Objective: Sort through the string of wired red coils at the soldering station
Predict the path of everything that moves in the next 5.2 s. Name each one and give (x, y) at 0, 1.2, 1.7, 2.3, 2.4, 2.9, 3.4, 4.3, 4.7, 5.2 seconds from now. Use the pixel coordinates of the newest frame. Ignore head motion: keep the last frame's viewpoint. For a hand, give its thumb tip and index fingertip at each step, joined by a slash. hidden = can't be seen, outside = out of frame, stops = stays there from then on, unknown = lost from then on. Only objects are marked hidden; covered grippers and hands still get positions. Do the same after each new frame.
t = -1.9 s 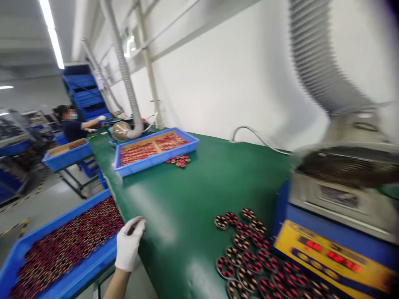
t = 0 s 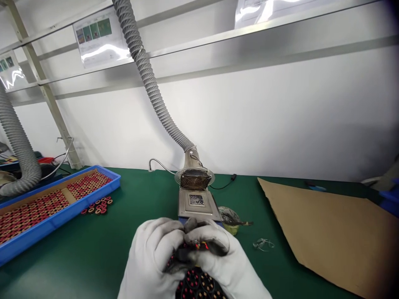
black ring coil with red windings: (186, 252) (185, 237) (183, 235) (182, 239) (180, 239) (176, 242) (177, 240) (178, 242) (180, 243) (178, 239)
left hand: (185, 254)/(186, 237) (183, 255)/(182, 229) (180, 253)/(181, 228) (175, 244)/(177, 227) (172, 239)/(177, 239) (183, 250)/(186, 234) (170, 241)/(177, 237) (166, 241)/(172, 240) (162, 236)/(163, 225) (167, 238)/(164, 213)
right hand: (188, 252)/(188, 246) (195, 234)/(187, 221) (194, 232)/(185, 222) (189, 232)/(176, 230) (187, 235)/(177, 228) (183, 235)/(177, 226) (175, 242)/(173, 226) (186, 239)/(177, 224) (193, 244)/(180, 227) (176, 248)/(185, 237)

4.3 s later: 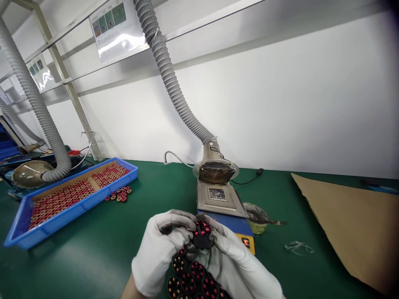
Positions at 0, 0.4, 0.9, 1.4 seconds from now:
left hand: (189, 232)/(196, 231) (184, 226)/(186, 216) (191, 229)/(186, 204) (196, 222)/(195, 210)
right hand: (213, 231)/(201, 215) (220, 237)/(204, 219) (200, 240)/(211, 230) (205, 240)/(217, 241)

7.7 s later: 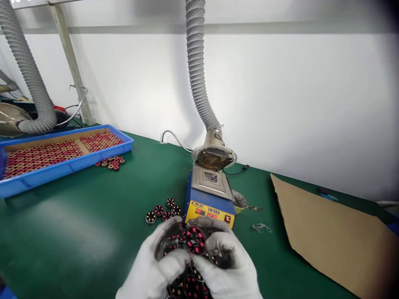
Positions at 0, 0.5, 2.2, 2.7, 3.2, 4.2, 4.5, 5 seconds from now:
black ring coil with red windings: (194, 240) (183, 253) hidden hidden hidden hidden hidden hidden
black ring coil with copper windings: (150, 218) (150, 218) (150, 218) (150, 218) (145, 227) (217, 206) (215, 214) (214, 201)
left hand: (185, 250)/(180, 222) (170, 230)/(167, 223) unknown
right hand: (194, 246)/(206, 255) (181, 256)/(193, 270) unknown

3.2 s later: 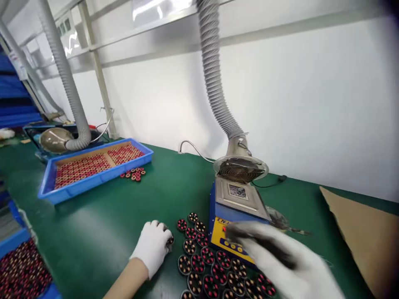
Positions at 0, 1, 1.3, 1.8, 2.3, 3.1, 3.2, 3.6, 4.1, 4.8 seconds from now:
black ring coil with copper windings: (169, 242) (251, 230) (250, 239) (247, 224) (244, 227) (229, 227) (235, 226) (234, 229) (242, 229) (238, 232)
left hand: (169, 242)/(172, 241) (257, 244)/(253, 216) (262, 250)/(251, 225) (243, 241)/(245, 217) (237, 240)/(243, 214) (210, 207)/(218, 207) (206, 205)/(213, 201) (227, 217)/(234, 218) (239, 232)/(240, 221) (219, 225)/(233, 228)

